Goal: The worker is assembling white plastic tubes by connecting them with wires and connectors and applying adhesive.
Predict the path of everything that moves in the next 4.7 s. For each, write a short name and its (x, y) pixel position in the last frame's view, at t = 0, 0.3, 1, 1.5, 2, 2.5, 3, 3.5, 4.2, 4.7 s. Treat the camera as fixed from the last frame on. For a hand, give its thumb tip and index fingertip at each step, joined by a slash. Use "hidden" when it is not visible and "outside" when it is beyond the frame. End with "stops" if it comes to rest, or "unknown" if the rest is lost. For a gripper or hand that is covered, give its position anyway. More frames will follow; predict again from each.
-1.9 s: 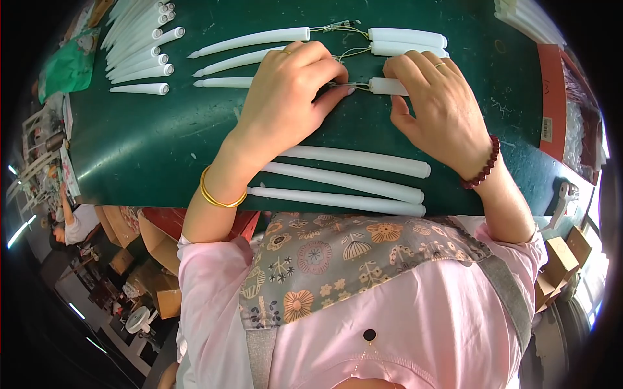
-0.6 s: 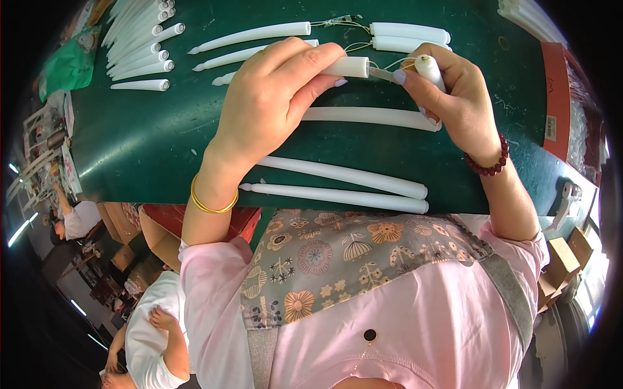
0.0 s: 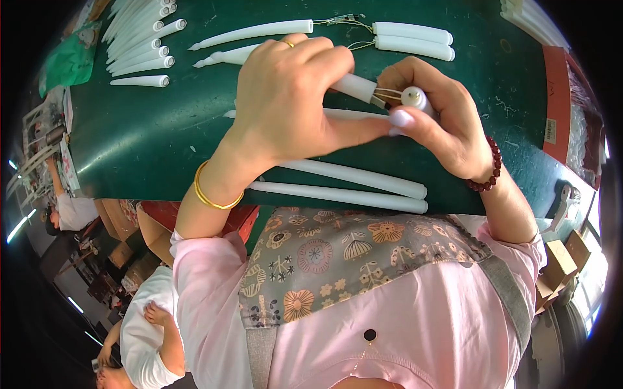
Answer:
white two-piece plastic taper candle: (341, 82) (325, 73) (337, 91) (332, 103) (339, 117) (341, 152) stops
white two-piece plastic taper candle: (311, 44) (311, 44) (311, 44) (311, 44) (311, 44) (324, 65) (344, 78) (335, 68) (328, 76) (336, 88)
left hand: (381, 122)/(328, 88) (357, 89)/(308, 85) (346, 101)/(361, 76) (361, 119)/(368, 95) (357, 117)/(345, 100) (359, 80)/(357, 67) (357, 91)/(373, 63) (363, 107)/(350, 57) (381, 122)/(336, 84) (374, 102)/(348, 86)
right hand: (386, 114)/(379, 91) (393, 101)/(375, 59) (404, 114)/(391, 85) (393, 124)/(386, 95) (405, 63)/(401, 43) (391, 90)/(380, 57) (401, 72)/(409, 64) (380, 94)/(381, 91) (364, 98)/(362, 104) (382, 71)/(372, 101)

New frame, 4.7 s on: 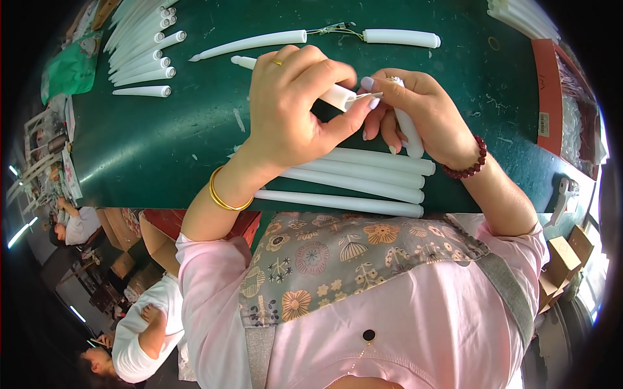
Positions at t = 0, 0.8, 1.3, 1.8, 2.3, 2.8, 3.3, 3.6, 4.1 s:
white two-piece plastic taper candle: (329, 93) (323, 89) (384, 112) (443, 141) (446, 137) (451, 131) (444, 150) (444, 149) (434, 164)
left hand: (366, 105)/(340, 92) (351, 99)/(355, 68) (397, 140)/(393, 110) (456, 170)/(448, 150) (465, 153)/(447, 135) (450, 143)/(471, 122) (447, 164)/(455, 142) (448, 162)/(449, 142) (445, 177)/(449, 161)
right hand: (372, 75)/(364, 105) (373, 88)/(377, 101) (417, 128)/(421, 132) (462, 161)/(461, 157) (476, 165)/(470, 126) (483, 160)/(478, 131) (475, 170)/(480, 152) (475, 171)/(480, 156) (464, 181)/(476, 171)

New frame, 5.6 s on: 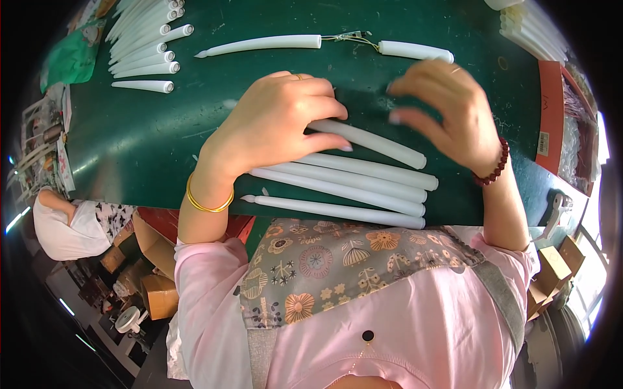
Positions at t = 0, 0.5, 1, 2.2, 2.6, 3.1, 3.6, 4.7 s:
white two-piece plastic taper candle: (326, 126) (309, 114) stops
white two-piece plastic taper candle: (315, 42) (311, 58) (306, 80) (311, 72) (287, 68) (284, 62) (251, 50) (284, 23)
left hand: (333, 129)/(336, 107) (325, 65)/(327, 47) (318, 80)/(314, 74) (329, 94)/(295, 64) (281, 67)/(253, 68) (247, 57)/(246, 37) (202, 31)/(199, 8) outside
right hand: (403, 114)/(395, 89) (393, 74)/(374, 45) (358, 77)/(344, 50) (325, 90)/(323, 68) (310, 85)/(294, 49) (293, 62)/(278, 46) (226, 20)/(221, 7) outside

